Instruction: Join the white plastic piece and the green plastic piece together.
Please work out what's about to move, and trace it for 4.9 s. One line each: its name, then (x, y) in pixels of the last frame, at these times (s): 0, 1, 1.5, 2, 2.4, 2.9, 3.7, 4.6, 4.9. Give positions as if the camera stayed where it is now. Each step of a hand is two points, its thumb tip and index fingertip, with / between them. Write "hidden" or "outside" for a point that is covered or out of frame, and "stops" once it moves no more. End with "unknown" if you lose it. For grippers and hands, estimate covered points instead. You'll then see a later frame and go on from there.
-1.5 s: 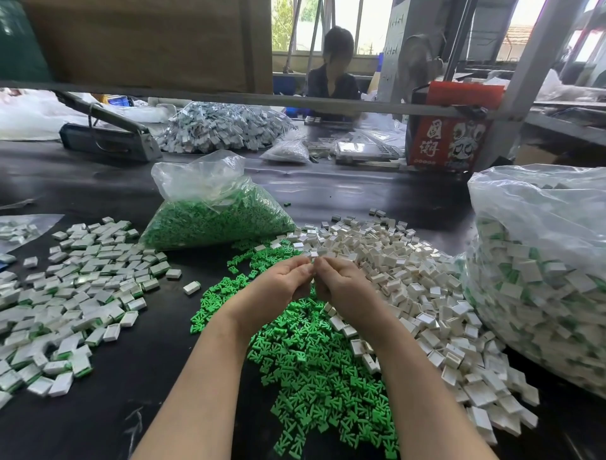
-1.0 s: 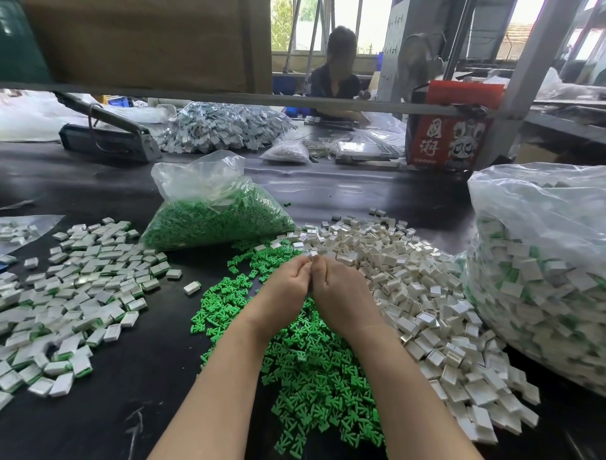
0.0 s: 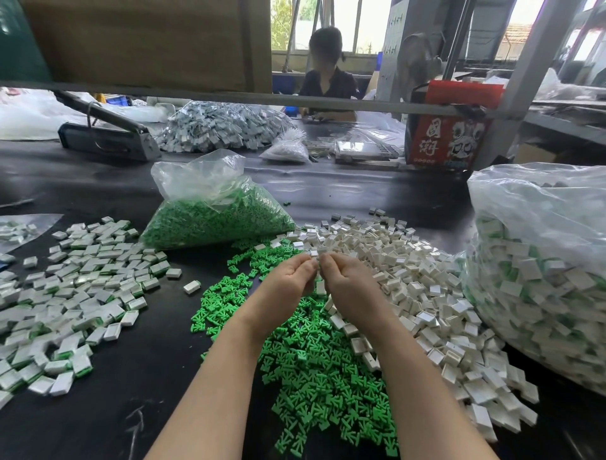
white plastic piece: (315, 256) (312, 254) (319, 244) (317, 240) hidden hidden hidden hidden hidden
left hand: (317, 261)/(324, 278) (319, 262)/(331, 272) (316, 249)/(326, 245) (315, 248)/(324, 249) (321, 248)/(325, 251) (325, 250)/(319, 256) (319, 250)/(318, 257) stops
right hand: (320, 254)/(319, 281) (316, 259)/(317, 278) (329, 232)/(297, 269) (316, 241)/(296, 259) (314, 243)/(294, 257) (312, 245)/(302, 261) (309, 245)/(301, 262) (308, 247)/(302, 268) (308, 249)/(302, 270)

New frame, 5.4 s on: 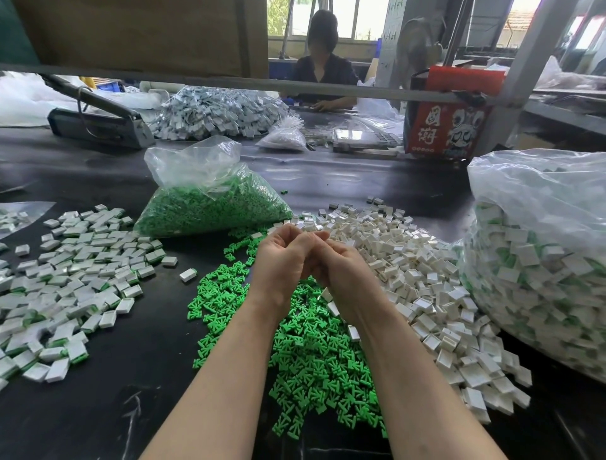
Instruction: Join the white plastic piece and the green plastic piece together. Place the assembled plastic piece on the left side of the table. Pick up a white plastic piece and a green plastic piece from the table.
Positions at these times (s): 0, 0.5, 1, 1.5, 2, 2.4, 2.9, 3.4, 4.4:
white plastic piece: hidden hidden hidden (311, 238) (313, 235) (266, 249) (216, 264) (173, 276) (173, 276)
green plastic piece: hidden hidden hidden (309, 240) (314, 228) (267, 246) (217, 264) (174, 280) (174, 280)
left hand: (316, 239)/(312, 243) (315, 240)/(311, 244) (315, 241)/(310, 246) (306, 236)/(309, 241) (316, 233)/(319, 228) (271, 236)/(263, 235) (185, 267)/(181, 255) (280, 269)/(278, 263) (285, 284)/(283, 279)
right hand: (305, 236)/(295, 258) (306, 237)/(299, 259) (305, 239)/(297, 258) (317, 232)/(299, 252) (320, 233)/(303, 244) (333, 237)/(319, 257) (331, 259)/(327, 259) (303, 272)/(308, 270) (308, 265)/(314, 264)

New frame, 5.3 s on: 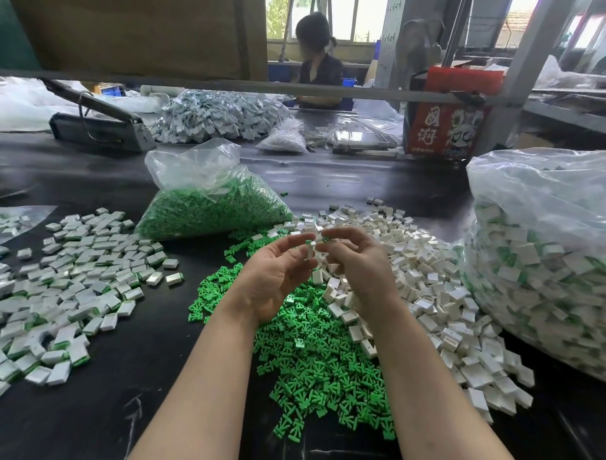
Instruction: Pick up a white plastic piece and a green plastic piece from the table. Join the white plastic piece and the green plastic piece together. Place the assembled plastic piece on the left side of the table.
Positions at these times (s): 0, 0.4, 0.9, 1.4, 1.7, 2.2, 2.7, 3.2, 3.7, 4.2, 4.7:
white plastic piece: (310, 250) (307, 244) (309, 234) (316, 240) (313, 246) hidden hidden hidden (316, 244) hidden hidden
green plastic piece: (324, 239) (309, 237) (311, 231) (318, 239) hidden hidden hidden hidden (317, 238) hidden hidden
left hand: (308, 249)/(316, 237) (302, 242)/(305, 238) (311, 236)/(313, 230) (316, 242)/(321, 241) (317, 240)/(318, 245) (322, 240)/(319, 243) (320, 244)/(312, 251) (322, 246)/(312, 251) (317, 244)/(320, 245) (280, 242)/(269, 239) (178, 276)/(182, 268)
right hand: (326, 247)/(323, 237) (320, 241)/(316, 229) (327, 228)/(318, 243) (321, 226)/(294, 255) (315, 229)/(293, 267) (312, 229)/(298, 256) (310, 237)/(296, 252) (307, 237)/(297, 254) (323, 229)/(307, 260) (332, 231)/(319, 259) (329, 248)/(327, 264)

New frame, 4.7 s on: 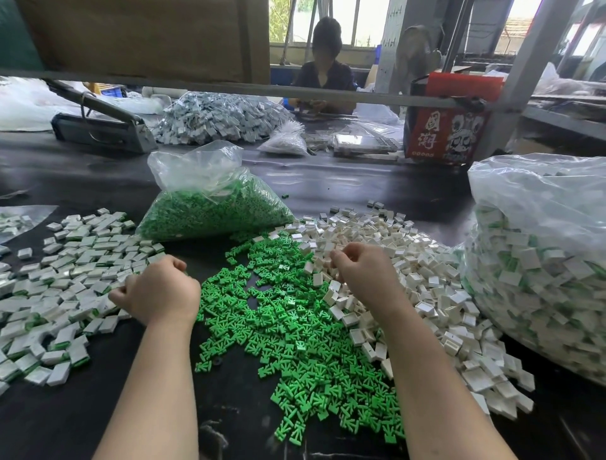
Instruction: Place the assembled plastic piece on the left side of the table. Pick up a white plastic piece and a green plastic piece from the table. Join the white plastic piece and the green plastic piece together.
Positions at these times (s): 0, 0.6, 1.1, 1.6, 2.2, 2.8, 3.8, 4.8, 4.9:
white plastic piece: (318, 279) (319, 279) (316, 250) hidden hidden (309, 240) stops
green plastic piece: hidden hidden hidden hidden (306, 269) (319, 237) (317, 238) (313, 243) (314, 243)
left hand: (179, 278)/(183, 269) (298, 269)/(299, 267) (317, 261)/(315, 251) (302, 248)/(287, 249) (306, 250)/(294, 248) (309, 244)/(307, 236) stops
right hand: (330, 251)/(329, 267) (313, 272)/(321, 266) (319, 255)/(316, 249) (291, 302)/(290, 285) (307, 266)/(311, 268) (324, 241)/(321, 234) (321, 238)/(322, 231) (315, 242)/(314, 246) (315, 243)/(312, 259)

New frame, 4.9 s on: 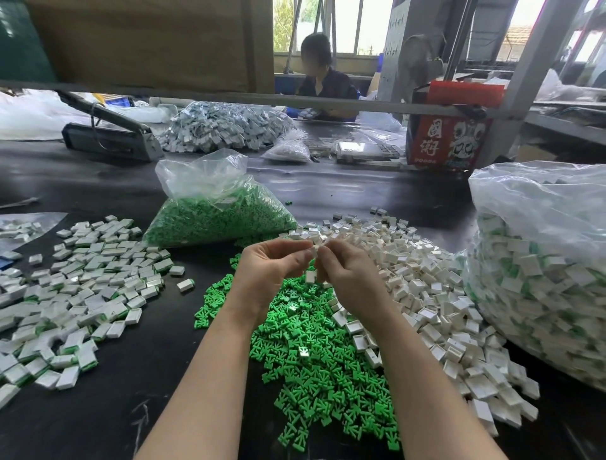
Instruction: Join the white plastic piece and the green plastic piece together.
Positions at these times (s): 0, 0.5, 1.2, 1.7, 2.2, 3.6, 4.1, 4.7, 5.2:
white plastic piece: (315, 248) (316, 253) (316, 261) (316, 255) (310, 254) (318, 251) (317, 252) (316, 253) (316, 262)
green plastic piece: (317, 249) (316, 256) (316, 263) hidden hidden hidden hidden hidden hidden
left hand: (316, 252)/(314, 243) (312, 257)/(320, 277) (316, 265)/(308, 285) (317, 264)/(321, 281) (308, 253)/(309, 274) (314, 255)/(317, 274) (318, 257)/(320, 275) (319, 259)/(329, 276) (319, 267)/(312, 285)
right hand: (318, 249)/(316, 265) (321, 249)/(321, 275) (317, 262)/(327, 280) (317, 257)/(309, 271) (333, 246)/(324, 241) (321, 247)/(316, 261) (323, 245)/(321, 275) (320, 249)/(319, 281) (318, 256)/(324, 286)

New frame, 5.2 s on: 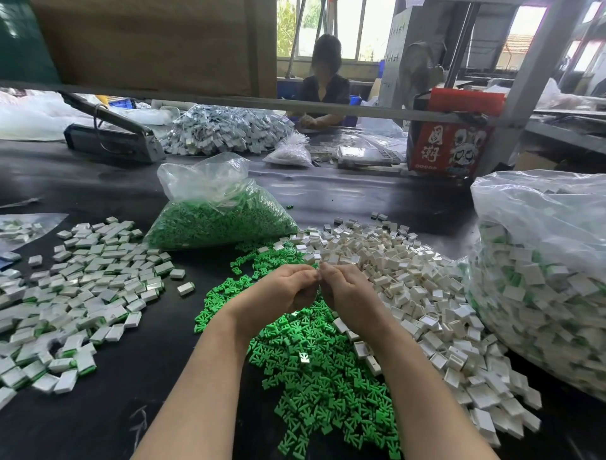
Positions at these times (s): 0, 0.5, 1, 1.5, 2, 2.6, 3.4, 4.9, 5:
left hand: (321, 273)/(313, 291) (315, 265)/(311, 286) (316, 267)/(307, 283) (317, 262)/(329, 276) (316, 263)/(310, 285) (319, 261)/(317, 284) (317, 264)/(316, 287) (313, 263)/(318, 281) (315, 263)/(320, 282)
right hand: (320, 261)/(326, 291) (313, 261)/(313, 283) (322, 256)/(332, 281) (324, 247)/(319, 274) (320, 249)/(315, 273) (320, 250)/(319, 277) (315, 256)/(322, 277) (311, 256)/(310, 278) (311, 256)/(309, 282)

